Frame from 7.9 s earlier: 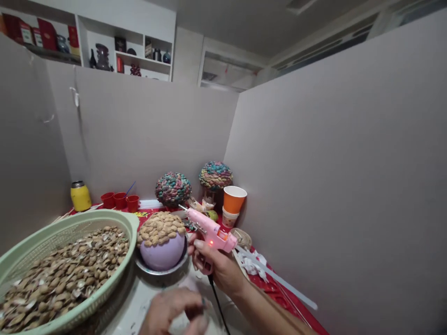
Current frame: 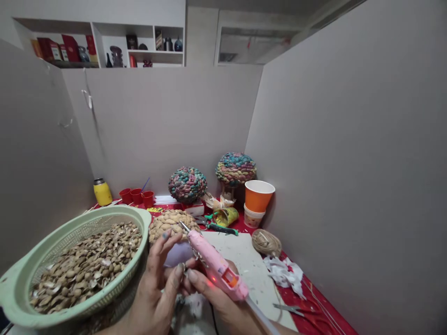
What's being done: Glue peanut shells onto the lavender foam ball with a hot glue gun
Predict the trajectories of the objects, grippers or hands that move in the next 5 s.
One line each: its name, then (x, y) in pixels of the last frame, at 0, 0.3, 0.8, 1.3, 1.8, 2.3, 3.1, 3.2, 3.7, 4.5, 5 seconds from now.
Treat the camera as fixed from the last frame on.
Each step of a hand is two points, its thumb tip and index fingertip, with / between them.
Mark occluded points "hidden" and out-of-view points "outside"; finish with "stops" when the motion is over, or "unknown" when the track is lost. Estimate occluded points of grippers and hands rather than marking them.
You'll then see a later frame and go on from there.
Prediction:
pink hot glue gun: (216, 265) (207, 266) (223, 257) (216, 262) (222, 255) (239, 249) (227, 258) (222, 259) (212, 261) (208, 263) (206, 262)
peanut shell: (184, 271) (181, 274) (191, 263) (185, 276) outside (180, 334) (178, 281) (180, 276) (185, 265) (188, 270) (187, 269)
left hand: (174, 267)/(165, 234) (172, 275)/(164, 243) (173, 263)/(166, 247) (185, 268)/(179, 268) (183, 264)/(178, 267) outside (178, 277)/(179, 270) (178, 272)/(179, 267) (182, 269)/(180, 258) (188, 275)/(184, 266) (189, 277)/(185, 269)
right hand: (188, 273)/(185, 276) (183, 274)/(182, 274) (201, 258)/(196, 254) (193, 266)/(189, 267) (198, 256)/(201, 268) (213, 246)/(213, 266) (202, 256)/(200, 265) (197, 264)/(201, 277) (191, 272)/(196, 272) (190, 271)/(199, 279) (190, 274)/(195, 279)

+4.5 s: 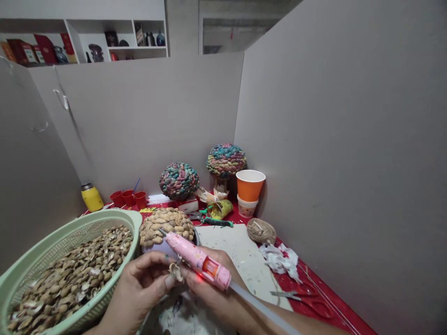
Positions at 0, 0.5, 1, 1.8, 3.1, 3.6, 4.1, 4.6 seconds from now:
pink hot glue gun: (198, 262) (197, 261) (200, 257) (212, 256) hidden (193, 308) (220, 260) (200, 260)
peanut shell: (176, 272) (175, 271) (177, 277) (166, 264) (178, 315) (171, 292) (166, 274) (174, 291)
left hand: (177, 277)/(174, 268) (178, 279)/(175, 270) (177, 281)/(174, 273) (165, 268)/(160, 256) (182, 328)/(193, 303) (188, 315)/(177, 294) (167, 267)/(172, 250) (179, 275)/(183, 270)
right hand: (179, 273)/(189, 280) (179, 275)/(185, 280) (178, 271)/(188, 286) (187, 265)/(180, 262) unknown

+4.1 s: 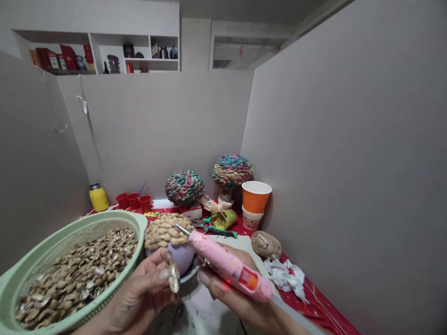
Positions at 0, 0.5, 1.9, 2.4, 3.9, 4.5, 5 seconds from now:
pink hot glue gun: (228, 267) (207, 267) (218, 252) (224, 239) (216, 296) stops
peanut shell: (174, 277) (181, 295) (188, 297) (179, 278) (174, 267) stops
left hand: (175, 270)/(179, 254) (185, 280)/(189, 275) (188, 300)/(179, 288) (180, 280)/(171, 276) (174, 267)/(167, 261) stops
right hand: (198, 272)/(201, 275) (185, 281)/(183, 281) (196, 255)/(209, 271) (202, 243)/(209, 260) (198, 305)/(219, 304) (199, 305)/(217, 303) (199, 298)/(218, 303)

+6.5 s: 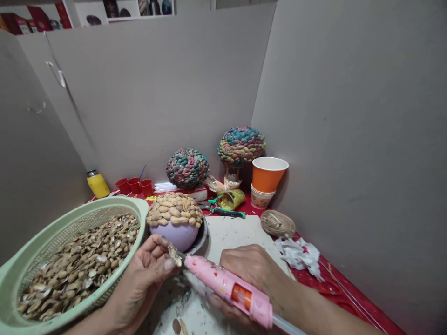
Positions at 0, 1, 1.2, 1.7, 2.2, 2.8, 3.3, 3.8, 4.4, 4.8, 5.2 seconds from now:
pink hot glue gun: (228, 288) (229, 290) (229, 290) (230, 291) (231, 297) (228, 289) (226, 291) (226, 290) (226, 292) stops
peanut shell: (175, 255) (171, 251) (171, 250) (170, 248) (169, 248) (176, 257) stops
left hand: (175, 258)/(170, 246) (172, 255)/(163, 245) (171, 254)/(162, 242) (170, 251)/(160, 241) (171, 251)/(161, 240) (173, 254)/(166, 247) (174, 257)/(165, 248) (173, 257)/(163, 249) stops
right hand: (209, 295)/(229, 290) (210, 297)/(231, 289) (209, 295)/(231, 289) (209, 299)/(233, 292) (211, 305)/(237, 299) (207, 301)/(227, 289) (206, 297)/(228, 292) (204, 297)/(229, 290) (208, 301)/(230, 293) (209, 290)/(229, 293) (212, 291)/(230, 296)

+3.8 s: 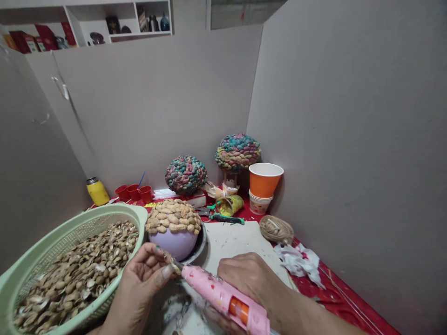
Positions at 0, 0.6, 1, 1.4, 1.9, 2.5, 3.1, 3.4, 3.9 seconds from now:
peanut shell: (173, 266) (174, 268) (174, 266) (174, 267) (174, 265) (170, 260) (169, 259) (167, 257) (165, 257)
left hand: (172, 265)/(162, 257) (172, 267)/(161, 259) (170, 265)/(160, 258) (172, 267)/(162, 260) (171, 264)/(161, 258) (169, 260)/(160, 256) (167, 258)/(159, 253) (167, 255)/(158, 250) (163, 255)/(155, 248)
right hand: (203, 307)/(228, 299) (207, 310)/(229, 302) (207, 299)/(228, 302) (211, 300)/(230, 305) (208, 304)/(229, 303) (209, 308)/(233, 309) stops

